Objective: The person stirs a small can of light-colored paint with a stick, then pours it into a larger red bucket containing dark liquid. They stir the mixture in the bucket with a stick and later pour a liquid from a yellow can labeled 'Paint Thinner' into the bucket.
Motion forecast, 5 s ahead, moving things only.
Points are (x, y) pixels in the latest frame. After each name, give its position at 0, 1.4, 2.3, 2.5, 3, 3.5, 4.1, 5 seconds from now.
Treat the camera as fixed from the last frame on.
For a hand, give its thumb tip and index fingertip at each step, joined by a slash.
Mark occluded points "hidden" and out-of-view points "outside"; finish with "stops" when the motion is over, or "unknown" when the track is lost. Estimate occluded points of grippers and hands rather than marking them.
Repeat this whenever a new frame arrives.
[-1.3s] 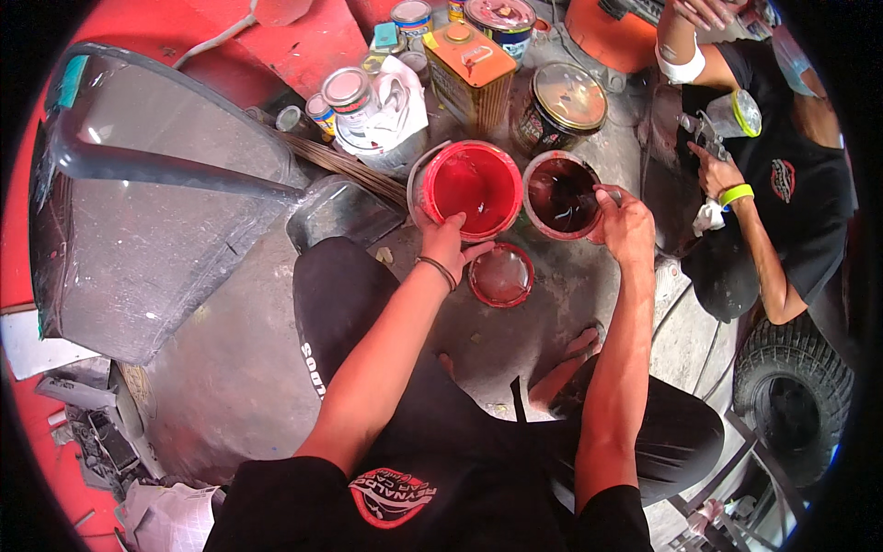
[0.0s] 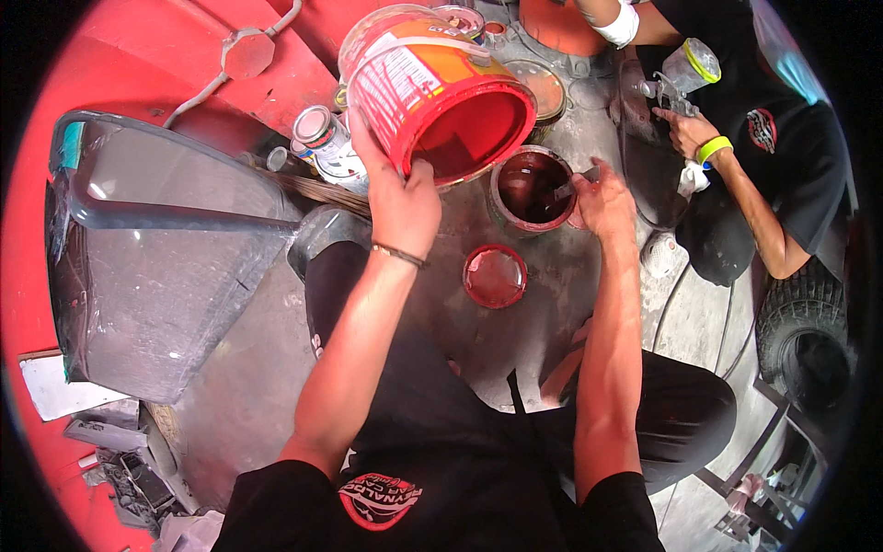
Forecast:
red paint bucket with orange label: (439, 94) (467, 69) (527, 81) (537, 85) (554, 100) (508, 124) (451, 136) (423, 199)
left hand: (417, 167)/(352, 110) (456, 115)/(504, 55) (506, 134)/(576, 98) (508, 141)/(593, 107) (518, 119)/(598, 102) (482, 176)/(534, 118) (425, 168)/(389, 107) (420, 218)/(396, 194)
right hand: (581, 168)/(596, 157) (536, 78)/(512, 75) (585, 112)/(562, 100) (600, 121)/(577, 102) (631, 128)/(605, 85) (573, 132)/(558, 112) (515, 43)/(516, 44) (565, 175)/(559, 170)

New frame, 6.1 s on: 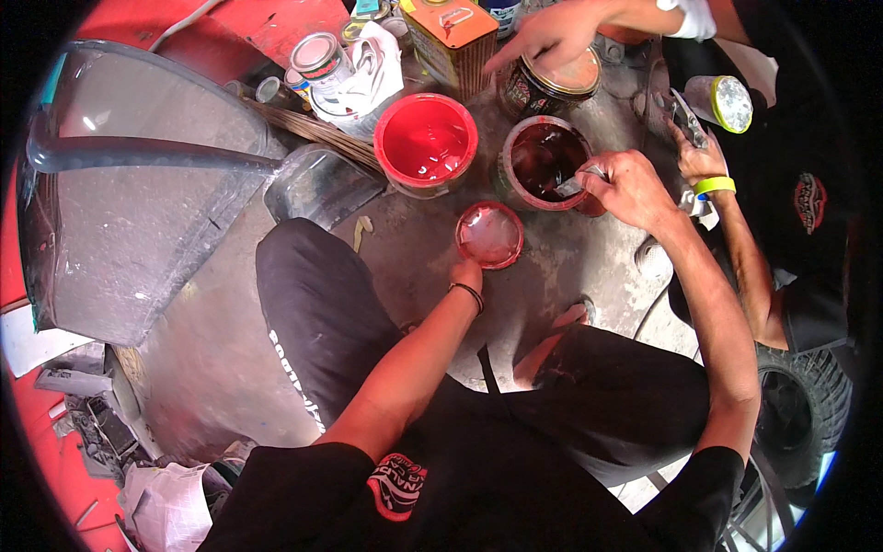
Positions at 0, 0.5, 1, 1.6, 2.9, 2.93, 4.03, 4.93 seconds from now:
round red lid: (488, 235) (489, 227) (522, 246) hidden hidden hidden hidden hidden
yellow rectangular paint thinner can: (453, 44) (453, 44) (453, 44) (452, 30) outside outside (455, 119) (449, 116)
left hand: (473, 256)/(469, 259) (469, 237)/(467, 241) (501, 268)/(499, 246) (561, 309)/(548, 288) (552, 297)/(546, 290) (554, 302)/(547, 293) (576, 305)/(573, 296) (570, 308)/(568, 300)
right hand: (585, 178)/(587, 176) (592, 171)/(594, 163) (604, 135)/(609, 93) (465, 49)/outside outside outside (477, 94)/(452, 39) (474, 93)/(448, 42)

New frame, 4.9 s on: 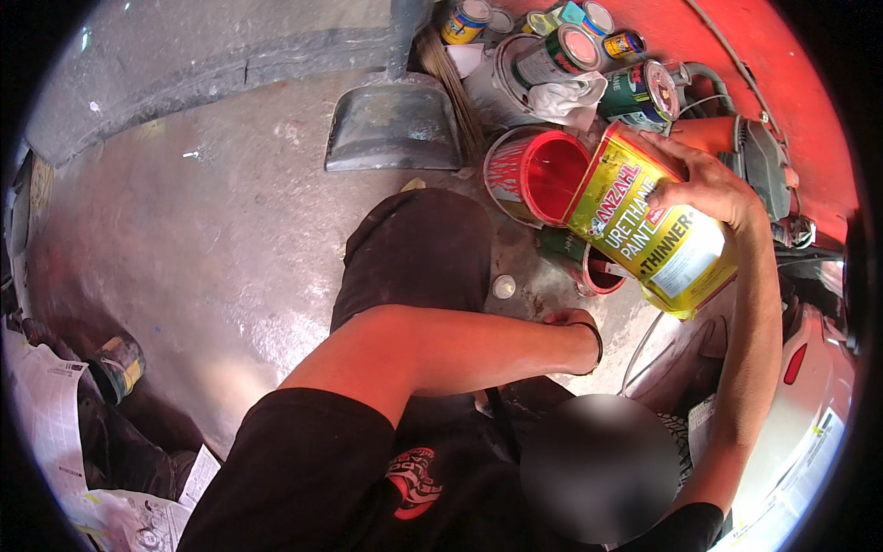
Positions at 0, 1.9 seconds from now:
yellow rectangular paint thinner can: (653, 219) (665, 262)
right hand: (655, 205)/(641, 136) (674, 257)/(687, 192)

